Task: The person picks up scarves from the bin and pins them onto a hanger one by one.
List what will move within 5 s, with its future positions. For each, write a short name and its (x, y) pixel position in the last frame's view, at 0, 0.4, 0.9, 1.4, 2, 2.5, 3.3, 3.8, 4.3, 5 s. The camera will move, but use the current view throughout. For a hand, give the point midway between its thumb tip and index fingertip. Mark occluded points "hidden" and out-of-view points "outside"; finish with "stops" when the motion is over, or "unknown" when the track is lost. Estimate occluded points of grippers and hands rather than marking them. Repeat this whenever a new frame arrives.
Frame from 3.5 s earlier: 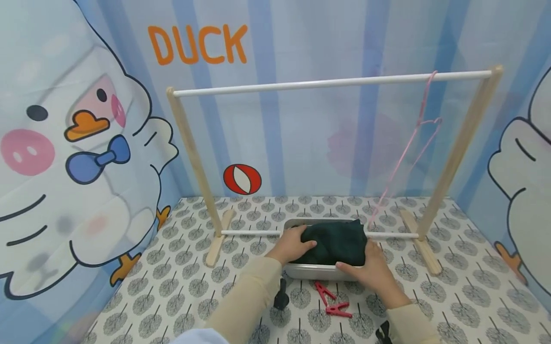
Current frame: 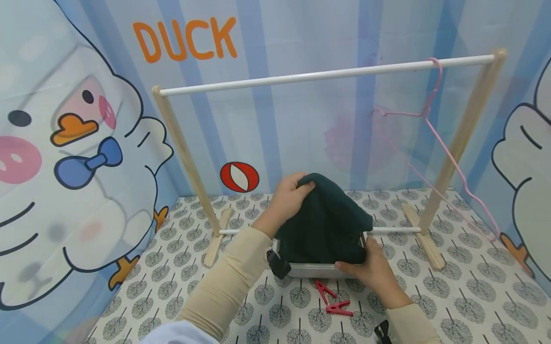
dark green scarf: (324, 223) (321, 215) (322, 214) (319, 217) (318, 218) (317, 219) (317, 220) (317, 216) (318, 212) (316, 205)
pink wire hanger: (425, 117) (425, 117) (425, 117) (425, 117) (425, 117) (425, 117) (425, 117) (423, 101) (384, 146) (351, 188)
left hand: (310, 185) (307, 174) (307, 173) (304, 177) (301, 179) (301, 180) (301, 181) (304, 175) (304, 169) (300, 157)
right hand: (343, 239) (346, 240) (344, 240) (356, 228) (466, 153) (457, 175) (451, 182) (453, 176) (413, 205) (384, 228)

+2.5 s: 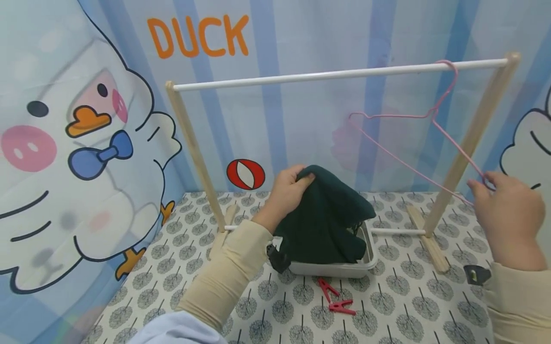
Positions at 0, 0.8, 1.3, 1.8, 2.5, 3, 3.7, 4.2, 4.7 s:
dark green scarf: (324, 218) (324, 219) (324, 215) (325, 211) (324, 204) (316, 212) (313, 231) stops
pink wire hanger: (431, 118) (431, 118) (434, 104) (394, 147) (359, 189) (356, 195) (346, 199) (335, 204) (340, 206)
left hand: (309, 179) (309, 180) (312, 174) (313, 168) (309, 156) (299, 168) (292, 194) (298, 204) (284, 199)
right hand: (465, 179) (459, 185) (460, 179) (419, 208) (389, 229) (386, 241) (387, 246) (384, 250) (393, 252)

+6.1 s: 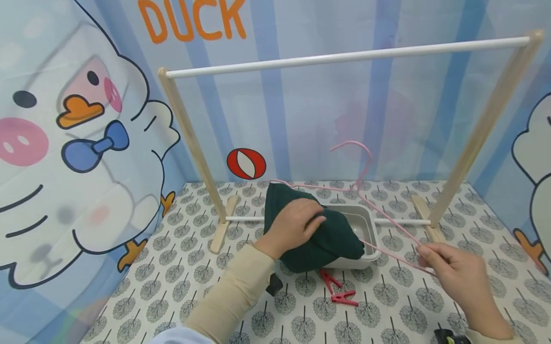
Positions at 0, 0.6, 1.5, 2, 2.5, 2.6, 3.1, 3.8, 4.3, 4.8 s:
dark green scarf: (317, 232) (309, 233) (306, 241) (303, 238) (302, 231) (302, 231) (316, 243) (327, 238) (335, 241) (338, 234)
pink wire hanger: (357, 190) (341, 196) (321, 190) (319, 188) (289, 198) (285, 199) (293, 175) (311, 155) (319, 152) (330, 147)
left hand: (318, 208) (324, 224) (340, 219) (340, 238) (335, 204) (339, 205) (356, 224) (350, 216) (337, 214) (280, 200)
right hand: (405, 242) (399, 243) (377, 238) (376, 236) (355, 236) (352, 235) (354, 218) (367, 203) (376, 204) (386, 203)

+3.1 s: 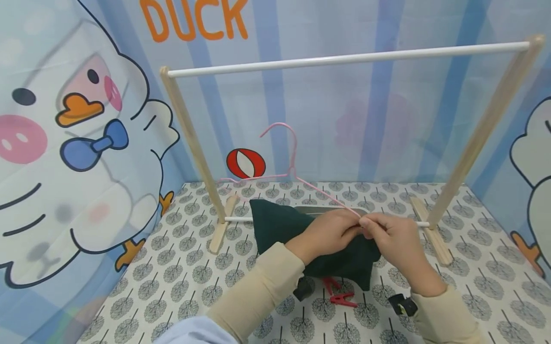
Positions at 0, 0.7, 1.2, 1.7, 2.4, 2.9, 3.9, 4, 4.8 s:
dark green scarf: (315, 244) (326, 239) (334, 242) (338, 235) (325, 231) (327, 214) (322, 218) (322, 217) (324, 226)
pink wire hanger: (293, 176) (311, 156) (319, 153) (330, 148) (348, 151) (337, 128) (322, 144) (328, 139) (323, 147)
left hand: (355, 225) (349, 217) (337, 215) (280, 200) (273, 184) (267, 171) (263, 170) (261, 169) (253, 173)
right hand: (353, 219) (366, 205) (375, 205) (386, 204) (401, 209) (410, 181) (397, 190) stops

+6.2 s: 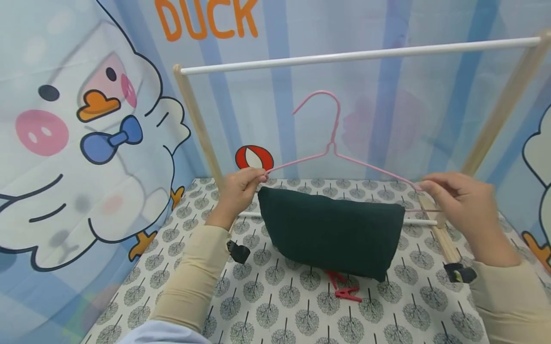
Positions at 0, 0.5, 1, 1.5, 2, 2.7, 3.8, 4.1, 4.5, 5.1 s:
dark green scarf: (331, 232) (332, 220) (335, 212) (342, 209) (345, 211) (347, 214) (362, 223) (367, 223) (376, 222) (373, 221)
pink wire hanger: (331, 152) (328, 130) (326, 116) (331, 112) (334, 112) (344, 120) (366, 129) (370, 128) (364, 123) (368, 127)
red clothespin: (348, 294) (348, 294) (348, 294) (346, 294) (345, 293) (348, 269) (291, 183) (290, 186) (289, 190) (289, 190)
left hand: (267, 176) (264, 167) (260, 161) (263, 159) (266, 160) (272, 165) (286, 171) (289, 171) stops
right hand: (412, 180) (410, 225) (355, 278) (346, 290) (345, 292) (343, 260) (294, 181) (292, 181) (289, 184) (290, 187)

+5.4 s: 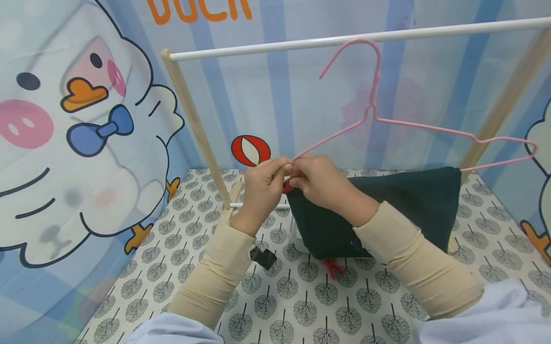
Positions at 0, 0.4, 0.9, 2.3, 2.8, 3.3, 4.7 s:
dark green scarf: (375, 213) (368, 210) (363, 211) (348, 203) (351, 203) (349, 202) (341, 206)
pink wire hanger: (371, 116) (365, 113) (364, 115) (343, 109) (343, 107) (342, 107) (338, 112)
red clothespin: (288, 184) (285, 180) (284, 178) (271, 176) (272, 175) (270, 174) (266, 177)
red clothespin: (331, 268) (331, 268) (331, 268) (328, 267) (329, 265) (329, 267) (383, 233)
left hand: (291, 166) (288, 165) (286, 165) (273, 160) (273, 160) (272, 159) (267, 162)
right hand: (289, 180) (284, 182) (281, 180) (330, 263) (329, 269) (331, 270) (371, 218)

